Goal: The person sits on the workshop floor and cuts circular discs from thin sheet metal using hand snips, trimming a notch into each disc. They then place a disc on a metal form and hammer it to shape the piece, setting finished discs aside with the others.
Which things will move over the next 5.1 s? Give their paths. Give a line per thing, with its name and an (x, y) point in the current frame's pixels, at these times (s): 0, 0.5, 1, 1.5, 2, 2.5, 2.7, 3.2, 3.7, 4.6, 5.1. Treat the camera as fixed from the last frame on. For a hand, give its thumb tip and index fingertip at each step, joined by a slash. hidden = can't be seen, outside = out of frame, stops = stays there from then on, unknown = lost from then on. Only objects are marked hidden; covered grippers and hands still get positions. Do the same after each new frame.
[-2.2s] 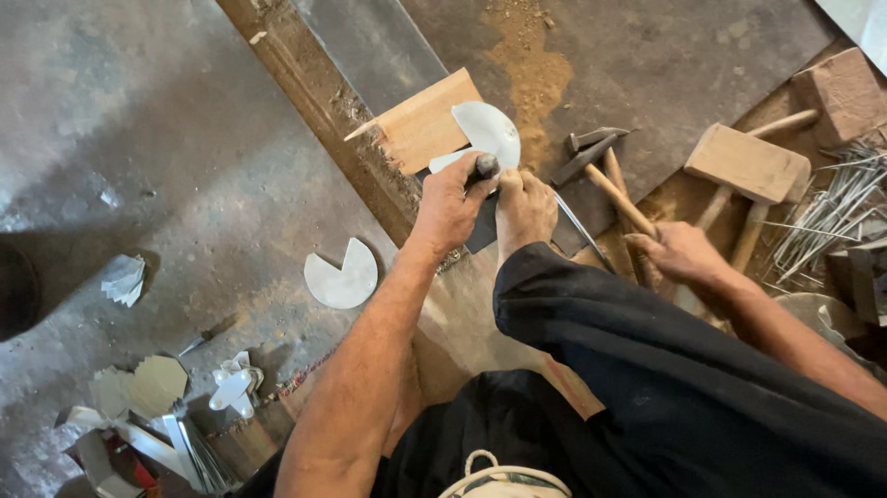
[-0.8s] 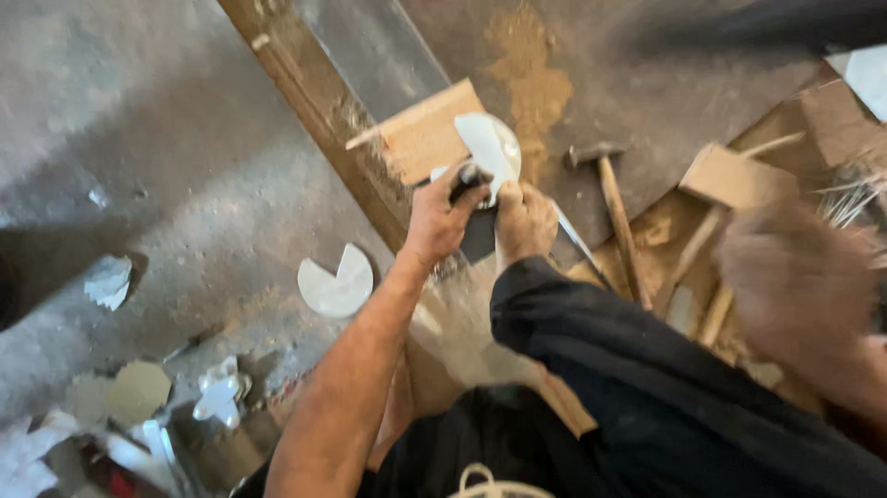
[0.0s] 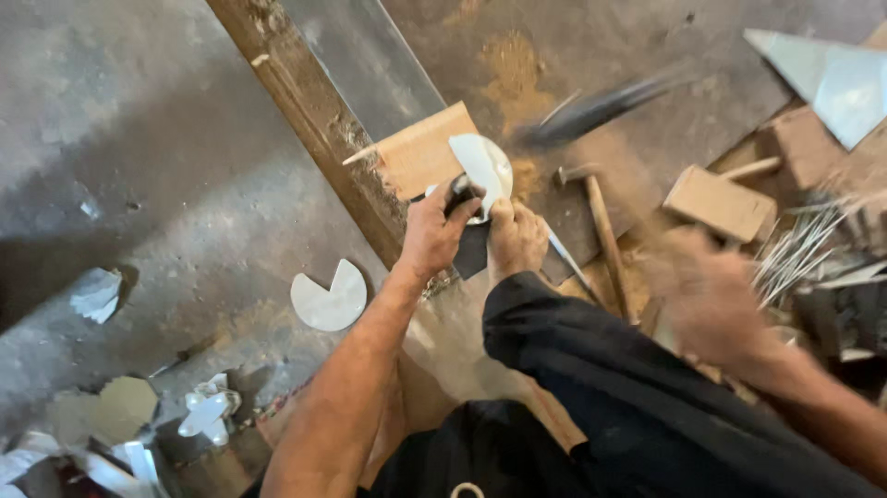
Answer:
notched sheet metal disc: (485, 166) (485, 166) (485, 166) (485, 166) (487, 170) (245, 187) (257, 223) (258, 231) stops
notched sheet metal disc: (328, 300) (328, 300) (328, 300) (328, 300) (328, 300) (328, 300) (328, 300) (334, 292) (338, 272) (461, 182) (471, 187)
steel hammer with light wooden handle: (644, 208) (678, 234) (550, 254) (549, 246) (641, 251) (622, 241) stops
dark steel punch: (462, 191) (473, 208) (440, 168) (437, 174) (441, 193) (198, 237) (219, 266) (312, 307) (274, 290) (367, 147) (460, 188)
left hand: (476, 204)/(476, 191) (487, 215)/(483, 201) (452, 167)/(463, 172) (449, 172)/(462, 180) (465, 214)/(457, 217) (221, 216)/(217, 221) (235, 251)/(233, 251) (350, 305)/(299, 306) (309, 283)/(296, 273) (372, 123)/(380, 128) (470, 192)/(468, 181)
right hand: (654, 263)/(647, 269) (646, 260)/(646, 279) (582, 291)/(608, 287) (579, 285)/(603, 280) (636, 281)/(640, 312) (583, 282)/(589, 266) (495, 313)/(491, 294) (572, 253)/(576, 248) (557, 241)/(555, 240) (502, 187)/(496, 193) (505, 195)/(502, 201)

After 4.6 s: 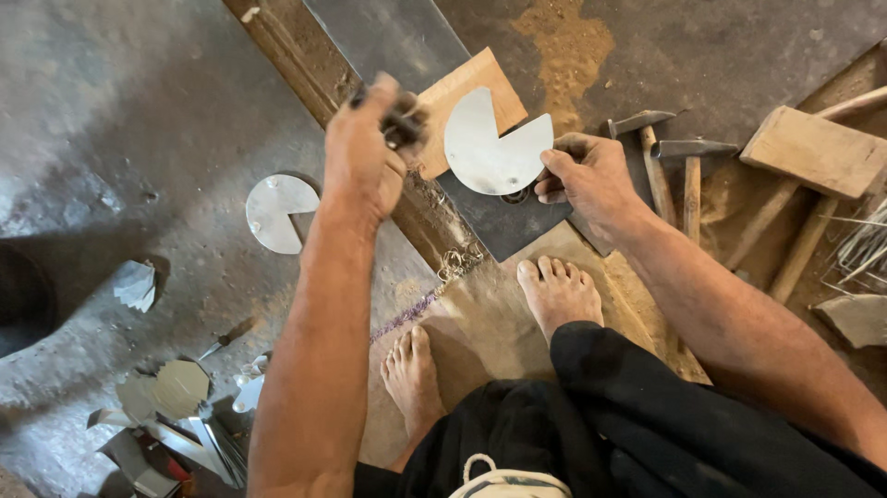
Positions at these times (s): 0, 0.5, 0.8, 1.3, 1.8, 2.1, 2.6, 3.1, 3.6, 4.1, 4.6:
steel hammer with light wooden handle: (692, 208) (692, 208) (692, 208) (698, 213) (712, 199) (710, 198) (720, 158) outside outside (643, 227) (658, 193)
dark steel punch: (381, 113) (492, 156) (498, 163) (513, 163) (487, 158) (507, 171) (498, 158) (505, 163) (509, 168) (515, 183) (496, 155)
left hand: (384, 85)/(394, 89) (503, 161)/(501, 146) (508, 169)/(506, 156) (527, 175)/(519, 155) (510, 164)/(510, 153) (520, 184)/(516, 167) (517, 177)/(515, 164) (520, 178)/(517, 162) (523, 184)/(520, 169) (529, 187)/(524, 165) (523, 177)/(522, 161)
right hand: (541, 148)/(534, 154) (544, 157)/(541, 163) (543, 157)/(538, 165) (675, 240)/(705, 226) (692, 232)/(697, 246) (741, 253)/(751, 257) (761, 238)/(776, 264) (770, 247)/(762, 269) (726, 248)/(727, 253) (686, 263)/(712, 258) (697, 261)/(725, 264)

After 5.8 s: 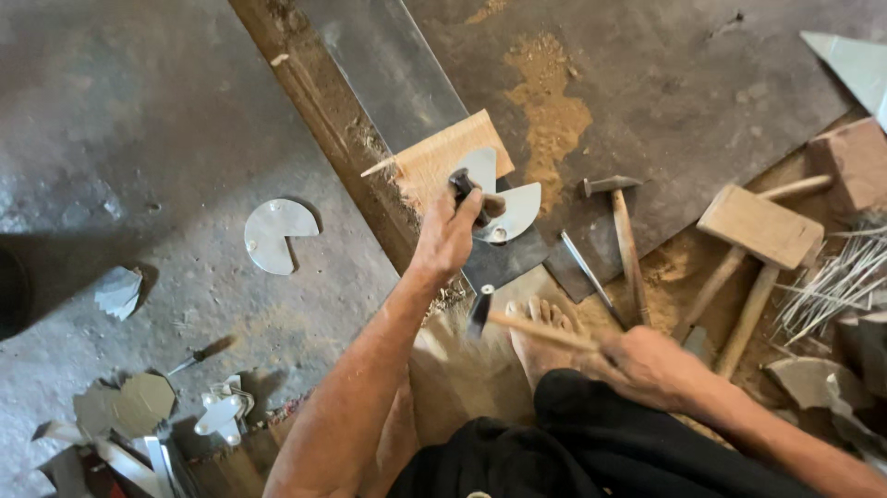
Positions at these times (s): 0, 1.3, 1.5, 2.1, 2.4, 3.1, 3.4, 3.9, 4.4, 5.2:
steel hammer with light wooden handle: (541, 331) (534, 332) (534, 332) (534, 332) (536, 356) (763, 277) (630, 249) (680, 243) (845, 244) (721, 254)
dark steel punch: (467, 191) (368, 193) (428, 185) (489, 217) (498, 213) (491, 212) (481, 215) (480, 210) (484, 214) (486, 215)
left hand: (475, 192)/(488, 195) (364, 159)/(377, 165) (436, 187)/(440, 175) (498, 231)/(497, 217) (508, 226)/(503, 209) (503, 226)/(503, 213) (497, 225)/(499, 213) (498, 223)/(500, 209) (499, 228)/(499, 214) (504, 232)/(501, 218)
right hand: (583, 365)/(606, 363) (522, 210)/(518, 214) (520, 211)/(516, 218) (531, 214)/(540, 222) (582, 375)/(599, 364) (731, 303)/(731, 317) (679, 309)/(702, 333) (697, 308)/(686, 318) (709, 310)/(687, 302) (674, 307)/(674, 307)

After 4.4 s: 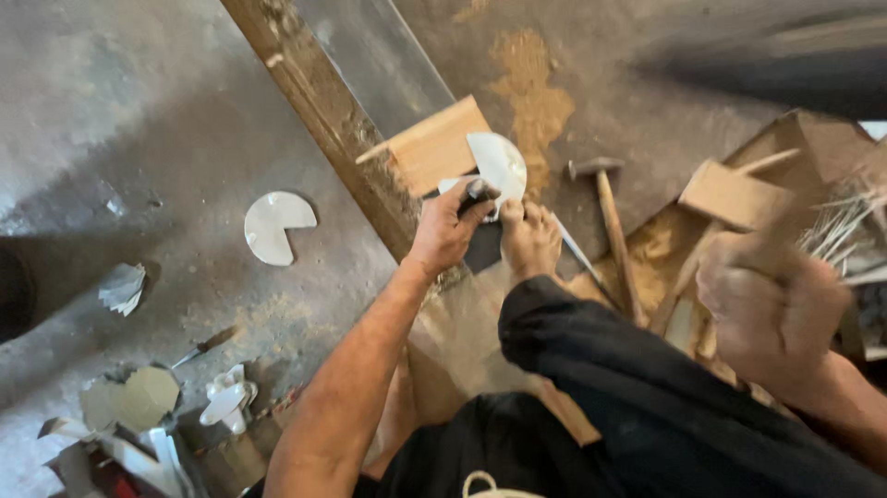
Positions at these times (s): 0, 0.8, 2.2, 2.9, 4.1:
notched sheet metal disc: (496, 167) (496, 167) (496, 167) (489, 155) (485, 206)
steel hammer with light wooden handle: (783, 173) (684, 198) (533, 324) (546, 308) (546, 308)
dark steel punch: (475, 192) (477, 193) (443, 182) (453, 130) (475, 173)
left hand: (490, 205)/(489, 192) (494, 208)/(491, 195) (461, 174)/(463, 184) (479, 147)/(471, 141) (484, 179)/(487, 165)
right hand: (683, 263)/(665, 261) (653, 266)/(655, 268) (573, 350)/(587, 346) (516, 148)/(513, 153) (498, 194)/(492, 193)

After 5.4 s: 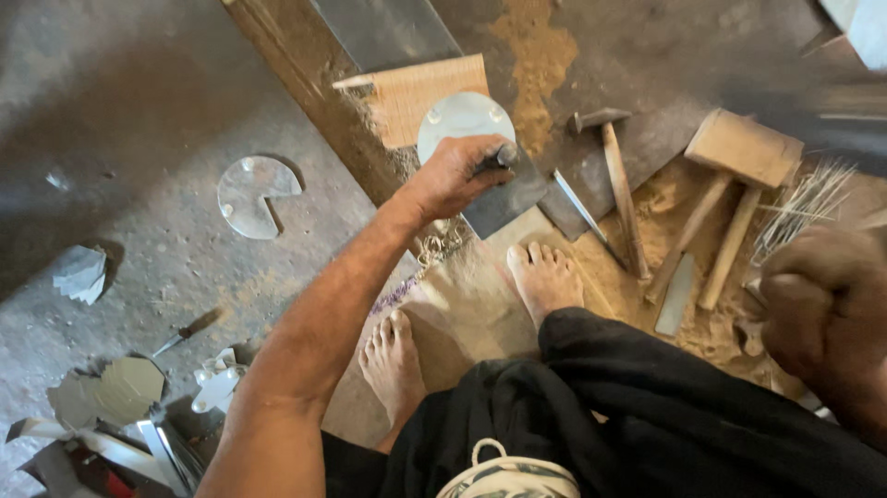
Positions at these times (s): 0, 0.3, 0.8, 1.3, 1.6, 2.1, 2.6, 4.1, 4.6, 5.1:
notched sheet metal disc: (464, 127) (464, 127) (464, 127) (464, 127) (464, 127) (464, 127) (464, 127) (483, 118) (362, 187) (258, 308)
steel hammer with light wooden handle: (838, 180) (622, 174) (645, 169) (754, 130) (588, 205) (572, 206) (584, 198) (536, 275) (531, 268) (531, 268)
dark steel punch: (499, 158) (497, 151) (496, 143) (497, 141) (491, 153) (464, 114) (453, 109) (416, 141) (284, 172) (210, 239)
left hand: (507, 179)/(504, 164) (507, 163)/(503, 148) (508, 165)/(507, 148) (508, 163)/(499, 150) (502, 156)/(502, 141) (467, 109)/(481, 118) (466, 111)/(478, 113) (431, 168)/(440, 157) (293, 187)/(293, 174) (228, 245)/(211, 234)
right hand: (715, 285)/(730, 279) (665, 249)/(674, 254) (685, 252)/(672, 240) (710, 245)/(706, 236) (635, 260)/(649, 259) (603, 246)/(621, 239) (618, 238)/(628, 232) (582, 318)/(587, 313) (607, 288)/(602, 261) (605, 245)/(610, 232)

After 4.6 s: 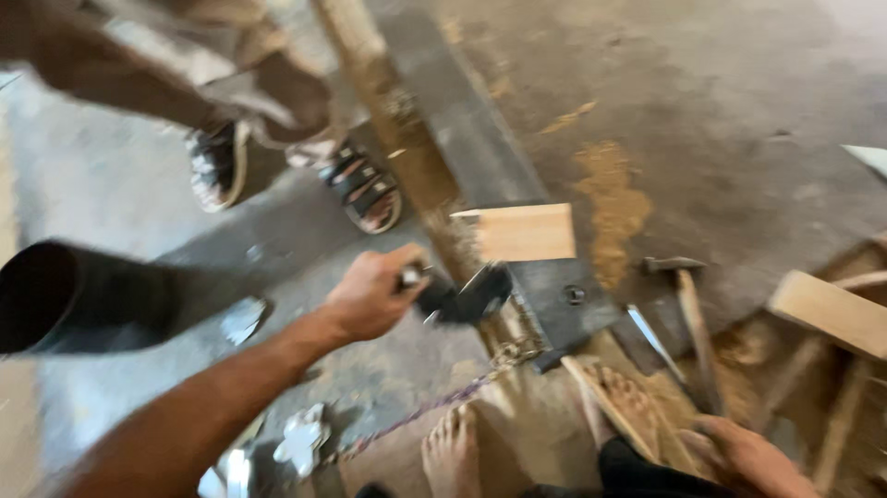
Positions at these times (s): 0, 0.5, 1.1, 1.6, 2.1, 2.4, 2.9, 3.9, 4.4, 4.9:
notched sheet metal disc: (375, 288) (375, 288) (379, 288) (354, 341) (371, 392) (371, 392) (461, 345) (546, 265) (565, 266) (544, 259)
notched sheet metal disc: (464, 295) (367, 374) stops
dark steel punch: (410, 277) (334, 320) (365, 270) (304, 341) (344, 433) (344, 434) (394, 357) (449, 218) (558, 258) (561, 273)
left hand: (414, 288)/(416, 279) (346, 327)/(336, 316) (379, 297)/(359, 265) (332, 339)/(324, 342) (356, 409)/(351, 423) (356, 409)/(353, 419) (422, 354)/(417, 348) (473, 206)/(468, 221) (567, 269)/(571, 256) (575, 289)/(578, 282)
right hand: (692, 444)/(686, 413) (687, 394)/(694, 381) (634, 396)/(646, 392) (593, 379)/(603, 375) (582, 404)/(590, 403) (589, 409)/(600, 413) (565, 318)/(543, 348) (573, 259)/(567, 254) (572, 258)/(570, 255) (586, 265)/(586, 257)

